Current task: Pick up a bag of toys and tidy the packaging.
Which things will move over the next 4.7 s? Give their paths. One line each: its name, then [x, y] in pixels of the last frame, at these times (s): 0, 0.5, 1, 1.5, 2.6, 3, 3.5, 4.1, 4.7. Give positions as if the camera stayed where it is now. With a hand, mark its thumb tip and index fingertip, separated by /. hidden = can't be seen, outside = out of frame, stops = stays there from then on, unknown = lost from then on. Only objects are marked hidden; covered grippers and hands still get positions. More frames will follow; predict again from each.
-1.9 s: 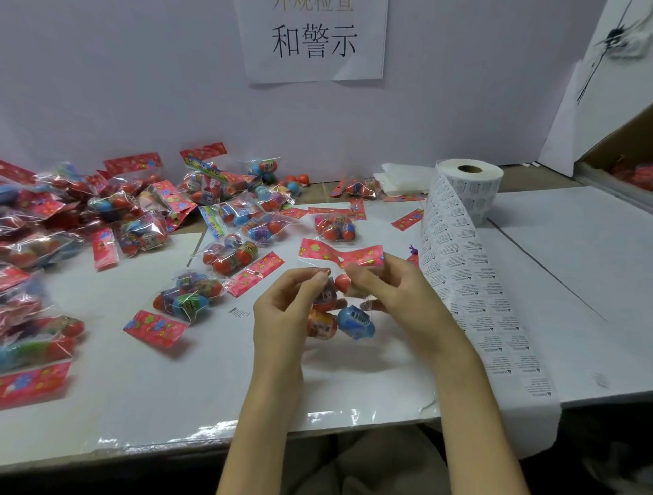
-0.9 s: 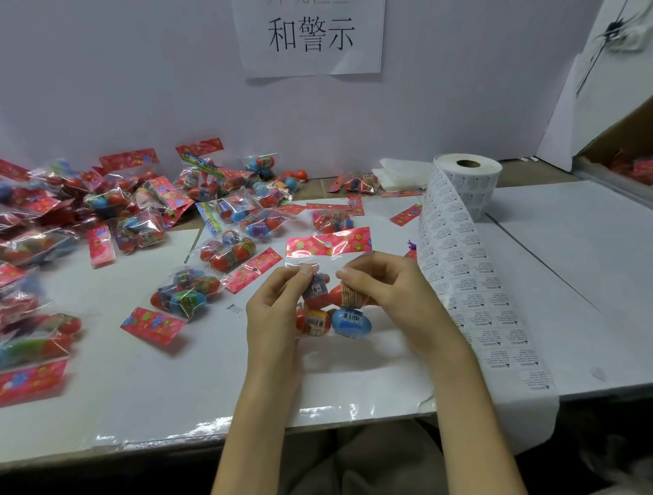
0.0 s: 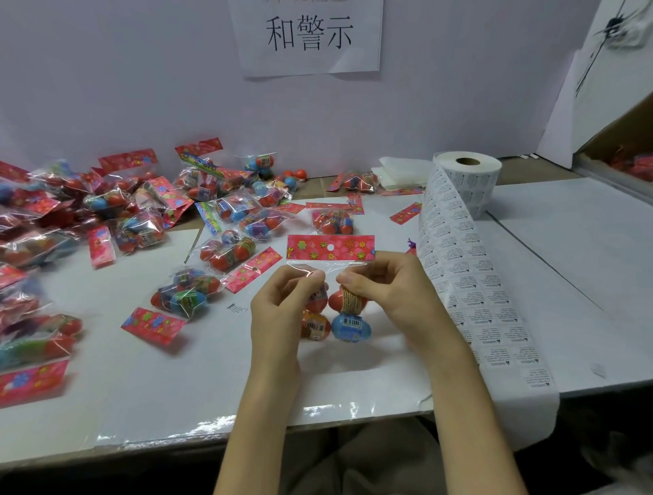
clear toy bag with red header and blue, orange and red eggs: [332, 291] [364, 254] [316, 259] [327, 289] stops
white label sheet trailing from a roll: [472, 286] [472, 286] [467, 283] [455, 288] [415, 275] [416, 278] [419, 280] [457, 288] [435, 281]
small white warning label: hidden hidden hidden hidden [435, 286] [445, 296] [436, 297] [475, 239] [396, 279]
left hand: [319, 270]/[325, 278] [375, 293]/[349, 256] [317, 271]/[309, 265] [332, 280]/[281, 247] [416, 311]/[426, 296] [428, 327]/[432, 305] [434, 336]/[437, 308] [489, 391]/[451, 404] [386, 273]/[374, 241]
right hand: [338, 276]/[340, 274] [362, 245]/[369, 254] [460, 242]/[465, 229] [460, 257]/[469, 215] [440, 301]/[436, 277] [429, 317]/[432, 286] [436, 305]/[437, 295] [477, 235]/[482, 220] [416, 284]/[390, 239]

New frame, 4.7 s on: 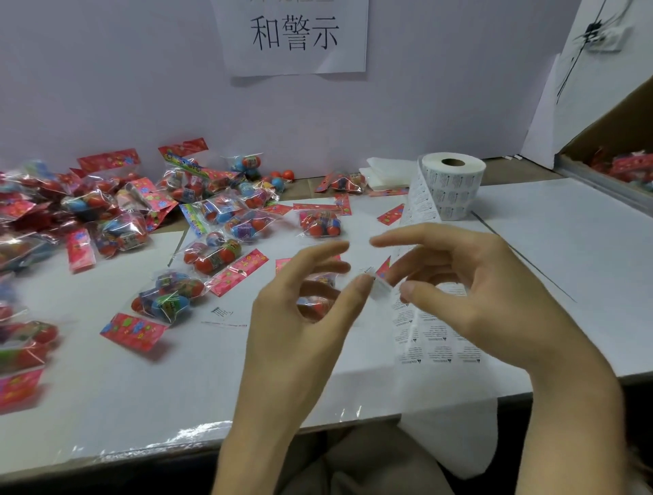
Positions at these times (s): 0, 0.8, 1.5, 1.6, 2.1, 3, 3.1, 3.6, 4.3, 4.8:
clear toy bag with red header and blue, orange and red eggs: [311, 292] [311, 292] [311, 292] [311, 292] [301, 261] [253, 257] [252, 258] [249, 256] [251, 254] [253, 251]
small white warning label: [379, 281] [359, 265] [363, 244] [357, 236] [338, 245] [309, 258] [306, 259] [300, 259] [303, 258] [307, 255]
left hand: [369, 275]/[357, 243] [343, 268]/[353, 258] [313, 269]/[313, 263] [290, 284]/[280, 267] [305, 289]/[282, 278] [272, 268]/[283, 258] [274, 268]/[282, 260] [275, 267]/[276, 253] [283, 268]/[281, 250] [285, 268]/[281, 249]
right hand: [399, 285]/[372, 240] [358, 266]/[366, 267] [371, 242]/[371, 245] [372, 241]/[368, 242] [332, 262]/[340, 237] [309, 260]/[312, 263] [304, 260]/[308, 263] [297, 258]/[300, 265] [297, 258]/[304, 268] [296, 256]/[307, 268]

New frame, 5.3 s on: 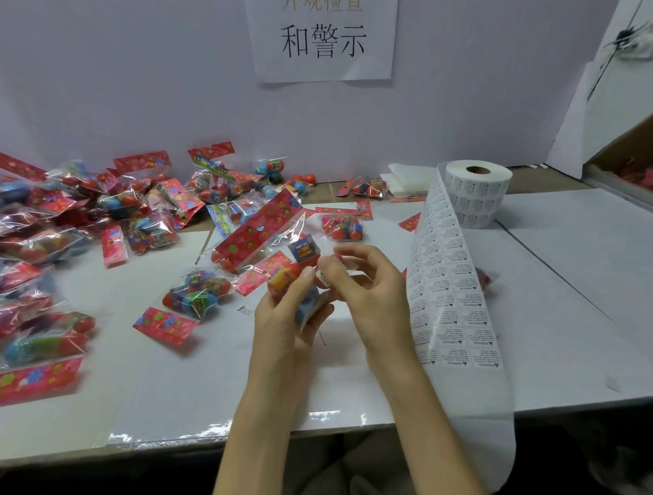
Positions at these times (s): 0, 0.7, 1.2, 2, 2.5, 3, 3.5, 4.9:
clear toy bag with red header and blue, orange and red eggs: [286, 257] [289, 256] [291, 258] [308, 256] [318, 257] [323, 256] [313, 254] [346, 283]
small white warning label: [332, 269] [327, 284] [323, 283] [345, 278] [352, 283] [349, 282] [346, 281] [370, 325]
left hand: [311, 270]/[318, 259] [320, 274]/[308, 261] [308, 270]/[303, 264] [343, 283]/[317, 258] [353, 287]/[330, 259] [358, 292]/[333, 264] [344, 288]/[329, 261] [359, 287]/[352, 287]
right hand: [323, 258]/[332, 252] [326, 267]/[339, 271] [326, 270]/[335, 272] [351, 263]/[353, 274] [354, 263]/[362, 276] [347, 278]/[364, 277] [354, 279]/[357, 270] [357, 265]/[356, 267]

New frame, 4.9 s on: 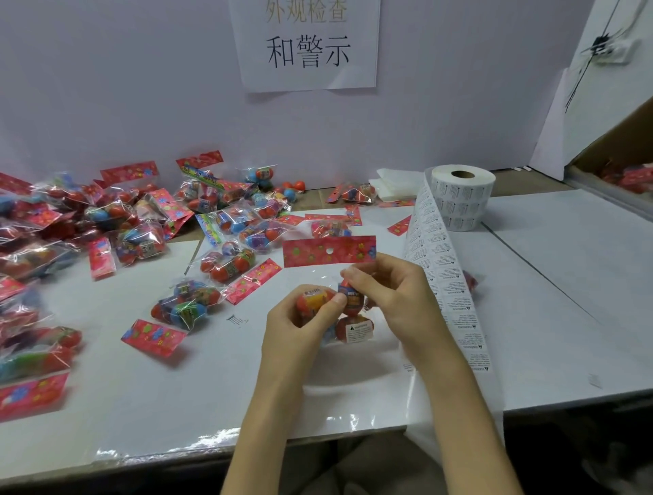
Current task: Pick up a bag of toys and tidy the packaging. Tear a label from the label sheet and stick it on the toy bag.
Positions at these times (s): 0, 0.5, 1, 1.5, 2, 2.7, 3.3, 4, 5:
clear toy bag with red header and blue, orange and red eggs: [333, 290] [349, 270] [564, 120] hidden hidden hidden hidden hidden hidden
clear toy bag with red header and pink, brown and blue-red eggs: [330, 227] [330, 227] [330, 227] [330, 227] [327, 229] [311, 267] [319, 285] [358, 320] [346, 317]
small white warning label: [358, 331] [341, 311] [537, 98] hidden hidden hidden hidden hidden hidden
left hand: [346, 293]/[340, 293] [315, 283]/[317, 274] [302, 281]/[321, 280] [317, 288]/[326, 287] [312, 294]/[322, 290] [320, 281]/[312, 265] [344, 316]/[330, 283] [357, 303]/[352, 295] [283, 280]/[286, 279]
right hand: [344, 271]/[343, 273] [376, 255]/[371, 259] [564, 159]/[552, 155] [469, 193]/[461, 191] [332, 251]/[331, 227] [334, 317]/[323, 265] [349, 291]/[348, 272] [353, 287]/[355, 294] [355, 297]/[352, 304]

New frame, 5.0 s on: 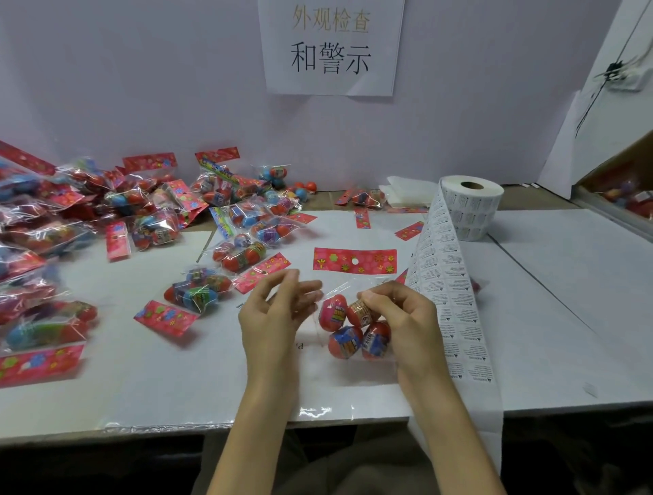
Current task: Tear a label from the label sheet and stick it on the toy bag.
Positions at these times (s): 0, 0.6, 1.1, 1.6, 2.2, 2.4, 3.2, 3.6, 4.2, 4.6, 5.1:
clear toy bag with red header and pink, brown and blue-red eggs: [354, 309] [359, 303] [355, 271] [338, 269] [330, 272] [343, 286] [342, 297] stops
white label sheet trailing from a roll: [448, 299] [448, 299] [448, 299] [448, 299] [448, 299] [438, 302] [470, 303] [455, 298] [456, 298] [460, 299] [462, 299]
small white warning label: hidden hidden hidden hidden hidden hidden hidden [430, 325] [440, 333] [443, 340] [444, 343]
left hand: [295, 271]/[298, 271] [260, 270]/[265, 241] [372, 289]/[354, 261] [322, 283]/[321, 259] [323, 283]/[294, 256] [348, 290]/[311, 245] [433, 329]/[386, 288] [432, 350]/[406, 291] [441, 350]/[423, 299] [444, 358]/[431, 308] [449, 363]/[440, 313]
right hand: [364, 291]/[360, 298] [371, 289]/[367, 292] [381, 271]/[364, 266] [371, 278]/[367, 266] [398, 283]/[400, 271] [469, 277]/[469, 267] [502, 295]/[516, 268] [487, 309]/[498, 284] [434, 345]/[431, 325] [439, 351]/[434, 342] [435, 359]/[440, 351]

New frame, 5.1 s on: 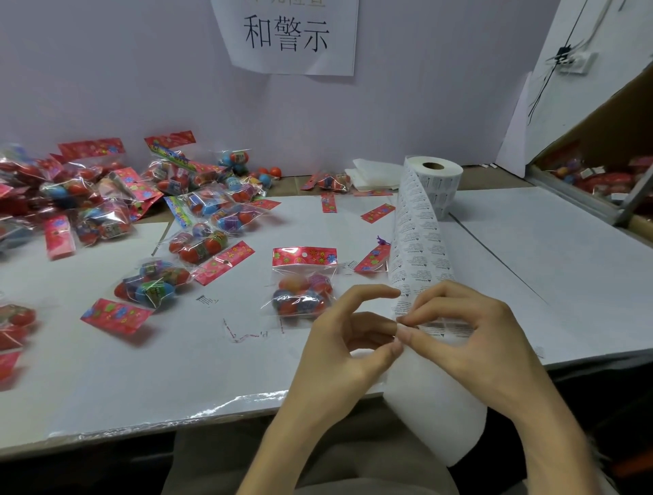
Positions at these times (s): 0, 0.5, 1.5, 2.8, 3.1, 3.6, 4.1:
white label sheet trailing from a roll: [421, 276] [421, 276] [437, 272] stops
small white warning label: [404, 319] [406, 314] [349, 281] [340, 257] [331, 280] [314, 265] [339, 236]
left hand: [410, 339]/[400, 290] [403, 345]/[408, 298] [324, 267]/[363, 294] [314, 267]/[323, 255] [330, 282]/[332, 276] [306, 277]/[308, 266] [270, 283]/[253, 246]
right hand: [396, 335]/[400, 328] [405, 322]/[410, 327] [357, 283]/[354, 245] [338, 243]/[340, 252] [329, 270]/[333, 275] [327, 260]/[323, 257] [327, 263]/[335, 238]

